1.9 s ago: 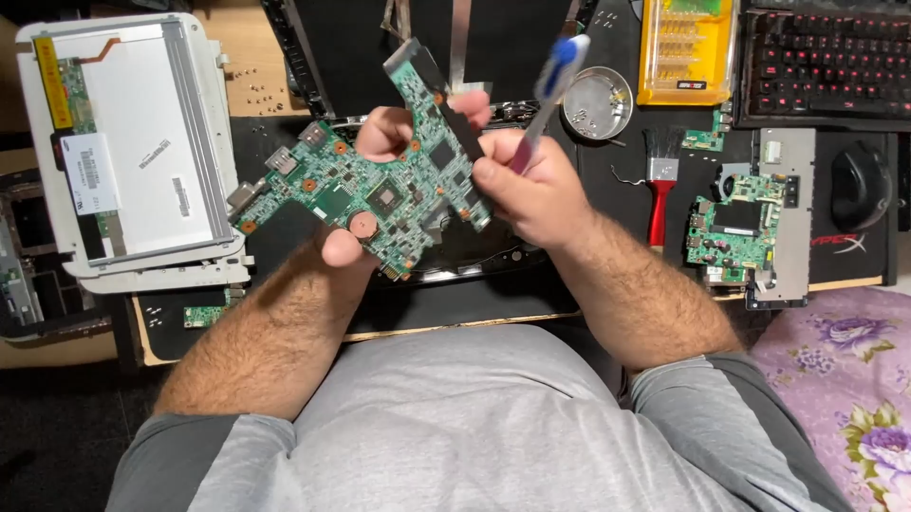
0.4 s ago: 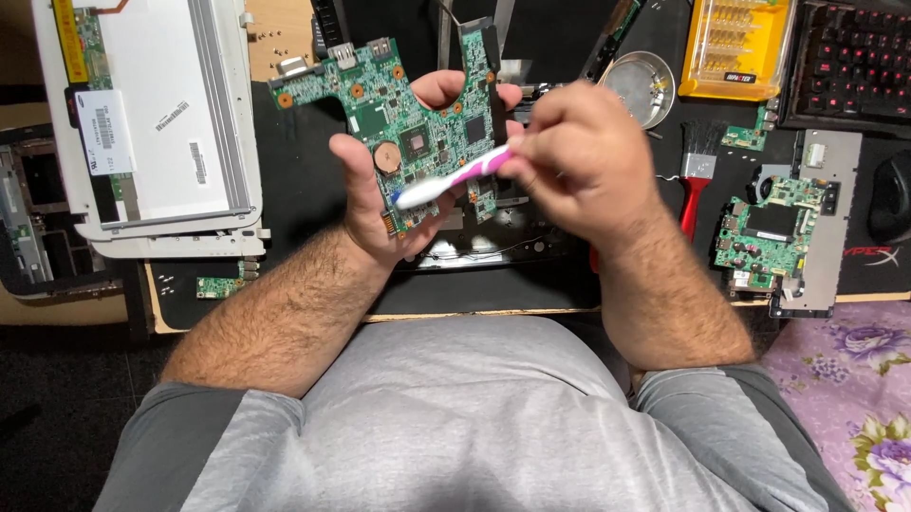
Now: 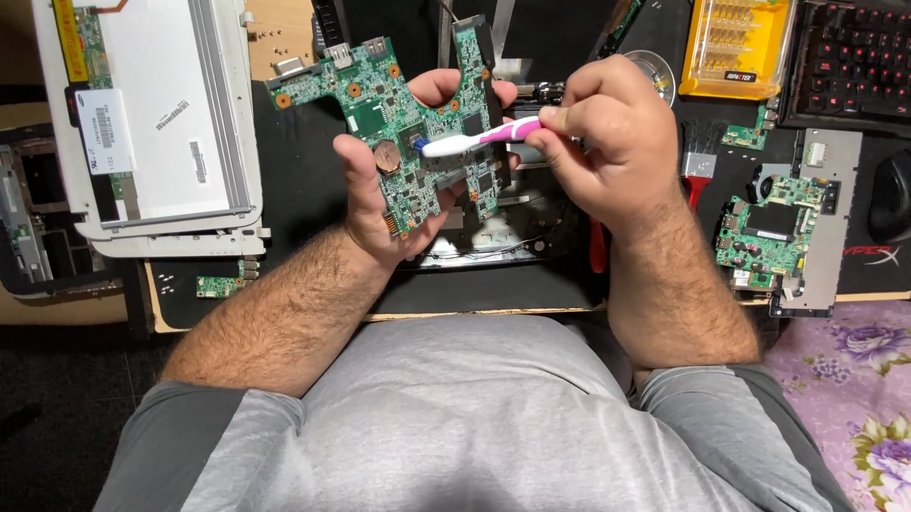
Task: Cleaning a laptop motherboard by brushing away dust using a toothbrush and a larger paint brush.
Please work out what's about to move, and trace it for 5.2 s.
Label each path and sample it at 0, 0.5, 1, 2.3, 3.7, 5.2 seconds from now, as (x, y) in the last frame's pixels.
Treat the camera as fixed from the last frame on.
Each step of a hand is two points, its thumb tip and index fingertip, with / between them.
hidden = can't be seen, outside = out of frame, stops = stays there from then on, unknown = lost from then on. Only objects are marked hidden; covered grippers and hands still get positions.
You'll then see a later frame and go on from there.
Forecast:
green laptop motherboard with coin battery: (413, 132) (420, 140) (419, 141) (391, 134) (398, 146) (343, 158)
pink and white toothbrush: (508, 132) (485, 172) (477, 177) (489, 160) (477, 183) (463, 212)
left hand: (346, 149)/(460, 82) (358, 162)/(472, 92) (355, 157)/(470, 93) (316, 160)/(449, 78) (326, 181)/(450, 87) (268, 220)/(358, 73)
right hand: (531, 126)/(549, 123) (505, 171)/(528, 162) (499, 177)/(515, 163) (506, 160)/(543, 161) (495, 185)/(522, 173) (489, 227)/(511, 225)

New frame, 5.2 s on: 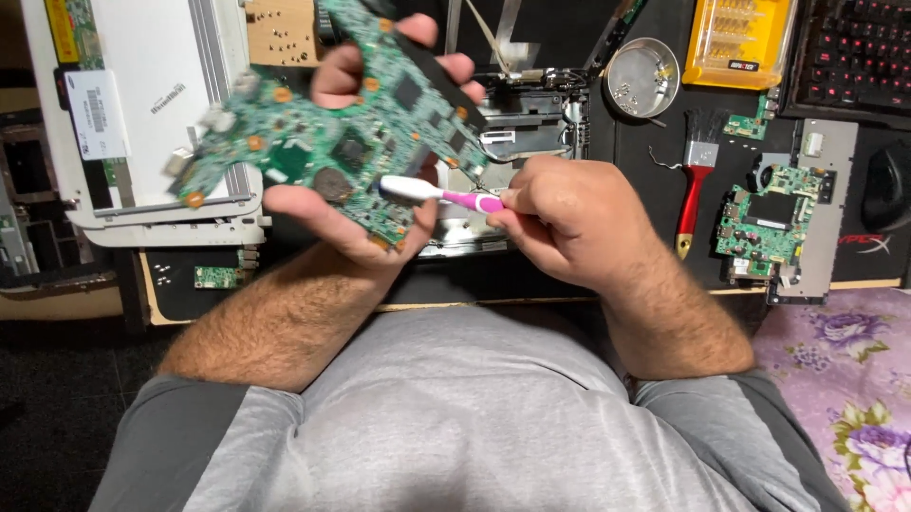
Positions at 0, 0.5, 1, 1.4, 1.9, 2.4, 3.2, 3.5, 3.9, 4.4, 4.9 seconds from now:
green laptop motherboard with coin battery: (353, 142) (356, 162) (370, 160) (390, 172) (375, 161) (386, 164) (382, 163) (371, 153) (378, 159) (398, 183) (453, 186)
pink and white toothbrush: (470, 201) (463, 251) (471, 248) (461, 251) (475, 253) (481, 249) (481, 253) (482, 247) (458, 278) (538, 216) (555, 217)
left hand: (277, 206)/(368, 54) (280, 228)/(379, 74) (291, 216)/(415, 78) (320, 226)/(426, 92) (302, 215)/(413, 85) (318, 214)/(421, 89) (314, 222)/(417, 84) (295, 206)/(412, 71) (306, 213)/(430, 78) (321, 229)/(452, 114) (387, 187)/(521, 151)
right hand: (497, 215)/(518, 213) (481, 274)/(504, 279) (485, 272)/(511, 282) (474, 274)/(489, 268) (484, 276)/(508, 290) (494, 270)/(518, 279) (493, 275)/(515, 274) (495, 268)/(516, 265) (476, 298)/(492, 288) (548, 238)/(554, 234) (574, 225)/(586, 217)

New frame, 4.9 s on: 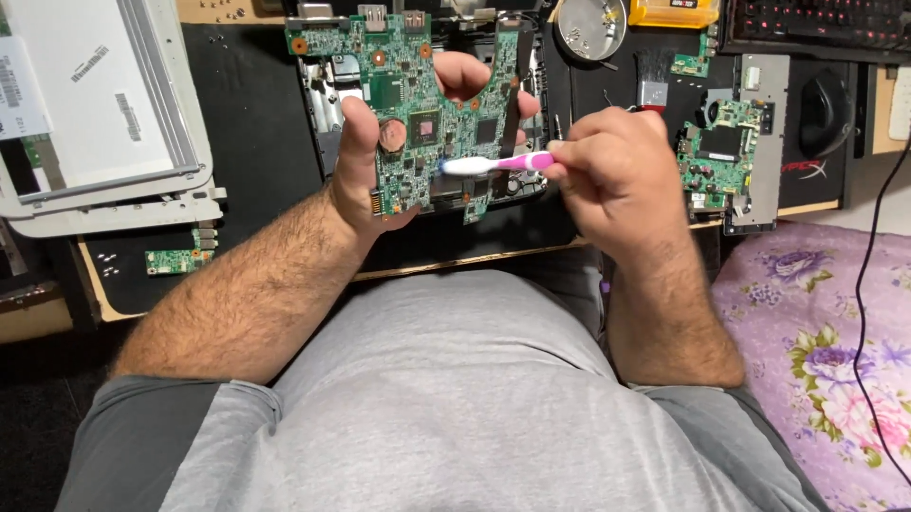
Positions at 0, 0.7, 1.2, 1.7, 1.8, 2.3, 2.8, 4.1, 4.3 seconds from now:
green laptop motherboard with coin battery: (421, 117) (421, 123) (399, 103) (416, 112) (414, 109) (395, 103) (375, 113) (428, 155) (411, 144)
pink and white toothbrush: (524, 162) (564, 150) (540, 174) (523, 207) (551, 177) (534, 188) (514, 211) (516, 193) (496, 222)
left hand: (353, 115)/(486, 81) (347, 114)/(490, 92) (317, 106)/(467, 64) (342, 106)/(479, 78) (341, 104)/(479, 77) (314, 108)/(464, 62) (292, 140)/(427, 52) (396, 176)/(497, 54) (368, 171)/(468, 33)
right hand: (543, 167)/(553, 160) (579, 159)/(585, 154) (552, 180)/(555, 179) (535, 212)/(551, 211) (568, 185)/(577, 188) (546, 205)/(557, 215) (528, 234)/(533, 221) (524, 224)/(536, 223) (504, 247)/(511, 241)

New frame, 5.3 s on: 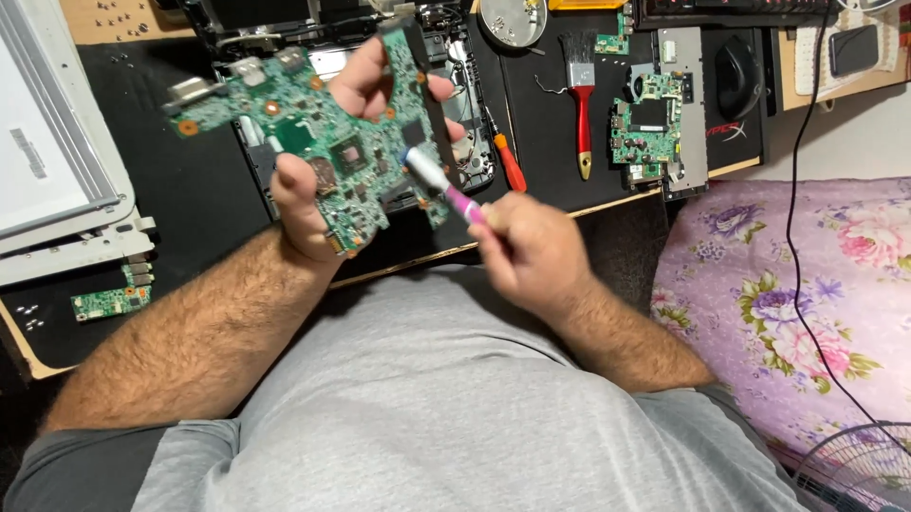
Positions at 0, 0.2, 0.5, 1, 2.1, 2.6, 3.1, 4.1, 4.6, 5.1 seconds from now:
green laptop motherboard with coin battery: (344, 145) (333, 143) (322, 133) (341, 146) (351, 138) (335, 128) (348, 131) (364, 142) (384, 158) (396, 173)
pink and white toothbrush: (464, 205) (464, 221) (465, 222) (473, 199) (481, 223) (492, 219) (486, 192) (498, 175) (502, 162) (485, 158)
left hand: (295, 166)/(406, 36) (279, 164)/(399, 39) (258, 156)/(380, 23) (286, 169)/(407, 46) (283, 129)/(422, 65) (261, 125)/(412, 48) (280, 128)/(434, 61) (296, 130)/(453, 88) (321, 146)/(459, 104) (371, 196)/(460, 92)
right hand: (476, 233)/(479, 224) (475, 243)/(480, 239) (475, 243)/(485, 244) (484, 225)/(496, 222) (499, 227)/(510, 221) (507, 223)/(515, 213) (501, 199)/(501, 184) (512, 185)/(513, 178) (517, 182)/(527, 181) (495, 195)/(501, 165)

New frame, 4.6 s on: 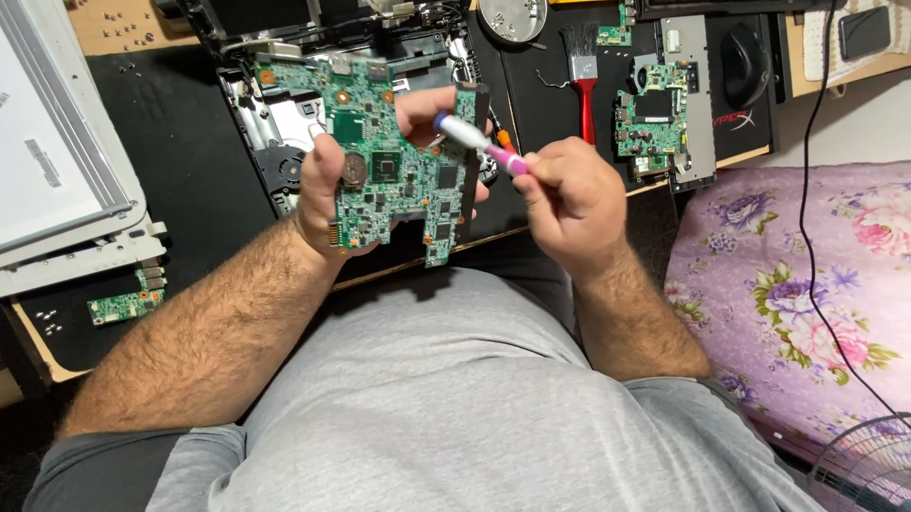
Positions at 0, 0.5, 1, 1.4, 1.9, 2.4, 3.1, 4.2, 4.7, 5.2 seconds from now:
green laptop motherboard with coin battery: (384, 156) (396, 171) (388, 166) (393, 166) (406, 175) (400, 170) (451, 223) (424, 236) (431, 230) (435, 239)
pink and white toothbrush: (504, 158) (487, 155) (480, 170) (473, 176) (497, 152) (519, 167) (549, 189) (546, 199) (503, 219) (508, 160)
left hand: (322, 146)/(458, 101) (371, 195)/(459, 89) (354, 185)/(436, 69) (358, 185)/(445, 77) (389, 191)/(452, 93) (359, 179)/(452, 112) (432, 208)/(496, 173) (363, 208)/(516, 207) (364, 184)/(522, 194) (375, 190)/(515, 199)
right hand: (519, 177)/(530, 176) (497, 192)/(503, 161) (491, 202)/(495, 181) (489, 208)/(491, 186) (501, 197)/(502, 177) (502, 202)/(501, 184) (504, 217)/(515, 186) (561, 193)/(537, 180) (521, 217)/(511, 193) (514, 161)/(538, 163)

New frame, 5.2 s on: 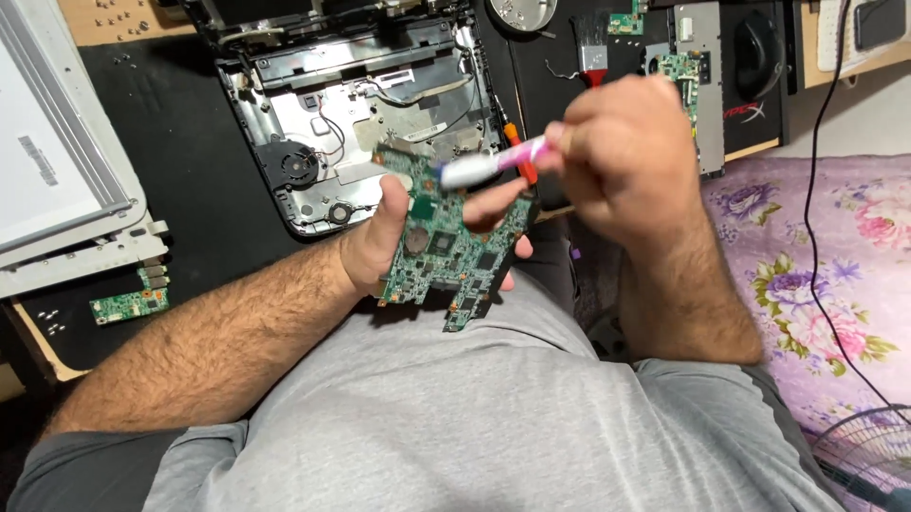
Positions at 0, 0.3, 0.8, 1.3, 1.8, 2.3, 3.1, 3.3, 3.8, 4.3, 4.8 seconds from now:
green laptop motherboard with coin battery: (446, 233) (450, 227) (448, 229) (452, 235) (458, 240) (448, 223) (415, 176) (391, 155) (387, 146) (371, 140) (377, 147)
pink and white toothbrush: (522, 154) (521, 182) (517, 157) (524, 151) (476, 165) (485, 155) (468, 195) (445, 231) (433, 204) (429, 231) (453, 227)
left hand: (386, 184)/(526, 192) (384, 172)/(530, 192) (407, 176)/(528, 196) (416, 184)/(533, 184) (425, 194)/(527, 190) (422, 231)/(457, 175) (339, 147)/(485, 89) (313, 137)/(451, 67) (298, 138)/(439, 43) (277, 140)/(421, 43) (282, 142)/(429, 56)
right hand: (529, 155)/(554, 157) (537, 170)/(563, 172) (526, 154)/(551, 157) (534, 147)/(560, 149) (499, 166)/(523, 161) (511, 154)/(533, 157) (490, 231)/(491, 219) (469, 260)/(479, 252) (454, 244)/(472, 237) (455, 262)/(473, 254) (473, 263)/(476, 249)

